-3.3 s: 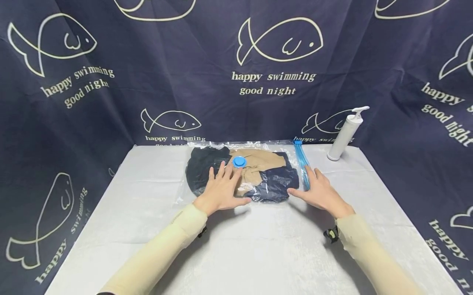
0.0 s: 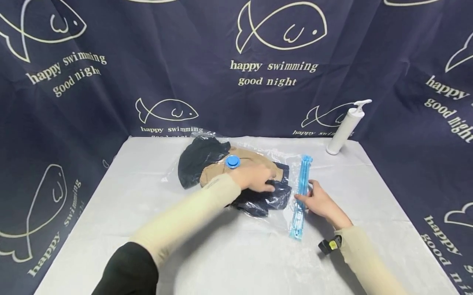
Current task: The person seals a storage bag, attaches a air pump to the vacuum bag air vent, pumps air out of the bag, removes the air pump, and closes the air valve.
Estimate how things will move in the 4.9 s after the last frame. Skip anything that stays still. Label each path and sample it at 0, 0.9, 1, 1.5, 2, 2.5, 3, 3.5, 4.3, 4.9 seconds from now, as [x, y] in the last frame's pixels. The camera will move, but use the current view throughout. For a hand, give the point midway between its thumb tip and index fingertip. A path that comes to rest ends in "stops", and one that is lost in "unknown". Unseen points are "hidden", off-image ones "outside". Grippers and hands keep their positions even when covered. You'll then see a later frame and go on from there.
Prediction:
left hand: [280, 186] [306, 153] [305, 155] [306, 154] [301, 156] [300, 154] [298, 154] [296, 153] [303, 157] [299, 156]
right hand: [308, 189] [311, 166] [311, 167] [313, 161] [308, 156] [307, 160] [305, 161] [304, 162] [304, 167] [303, 169]

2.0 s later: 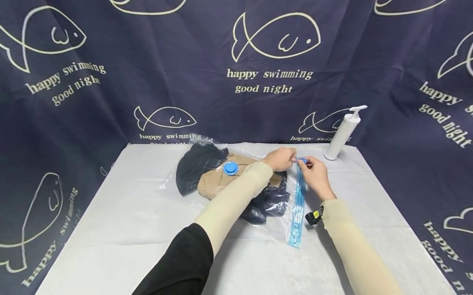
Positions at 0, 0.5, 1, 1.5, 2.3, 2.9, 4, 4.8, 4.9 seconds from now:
clear vacuum bag with clothes: [237, 184] [237, 183] [237, 183] [237, 183] [237, 182] [237, 183] [235, 178] [229, 178] [229, 178]
blue zip slider clip: [302, 161] [299, 161] [296, 160] [290, 162] [288, 166] [286, 165] [287, 175] [273, 172] [272, 172]
left hand: [298, 161] [297, 159] [295, 159] [293, 159] [300, 163] [296, 161] [291, 155] [284, 149] [283, 149]
right hand: [305, 161] [304, 165] [303, 166] [301, 167] [302, 172] [300, 174] [297, 174] [290, 168] [290, 169]

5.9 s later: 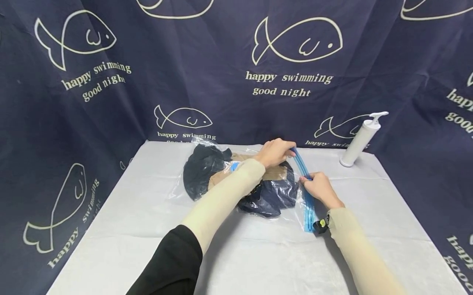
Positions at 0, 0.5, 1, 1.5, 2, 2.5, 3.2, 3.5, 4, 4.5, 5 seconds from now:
blue zip slider clip: [307, 177] [308, 181] [308, 182] [308, 183] [308, 182] [311, 189] [311, 194] [311, 197] [310, 201] [311, 204] [311, 206]
left hand: [296, 154] [293, 155] [296, 155] [296, 153] [297, 153] [294, 151] [290, 144] [290, 141] [290, 138] stops
right hand: [308, 183] [310, 185] [307, 186] [309, 188] [310, 189] [316, 193] [315, 201] [315, 204] [315, 208] [315, 211] [314, 213]

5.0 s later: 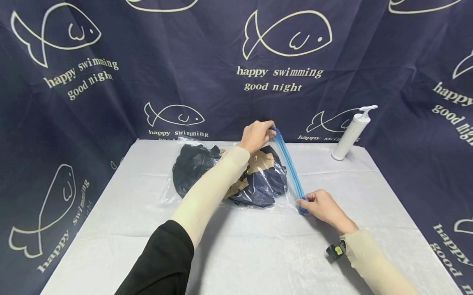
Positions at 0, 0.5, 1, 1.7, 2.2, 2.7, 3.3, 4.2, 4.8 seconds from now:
clear vacuum bag with clothes: [234, 173] [232, 172] [234, 172] [233, 173] [234, 171] [237, 172] [246, 169] stops
blue zip slider clip: [304, 201] [303, 201] [301, 200] hidden hidden hidden hidden hidden [310, 218]
left hand: [281, 131] [277, 130] [267, 142] [207, 167] [206, 172] [209, 173] [221, 168] [232, 169] [229, 173]
right hand: [307, 207] [304, 207] [305, 200] [275, 172] [262, 175] [265, 176] [275, 172] [260, 161] [255, 165]

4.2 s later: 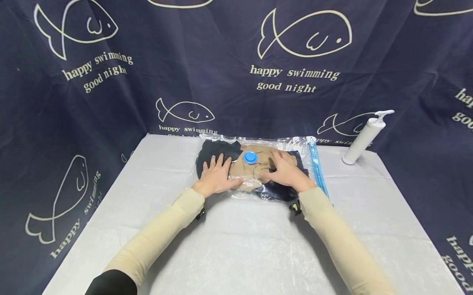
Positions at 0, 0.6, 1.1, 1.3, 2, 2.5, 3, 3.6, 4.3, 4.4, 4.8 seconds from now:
clear vacuum bag with clothes: [258, 168] [258, 169] [257, 176] [257, 179] stops
round blue valve cap: [251, 157] [251, 157] [251, 157] [251, 157] [249, 169] [246, 169] [244, 172] stops
left hand: [241, 168] [238, 172] [235, 180] [235, 184] [236, 181] [233, 183] stops
right hand: [269, 161] [265, 165] [265, 177] [266, 182] [250, 165] [251, 171] stops

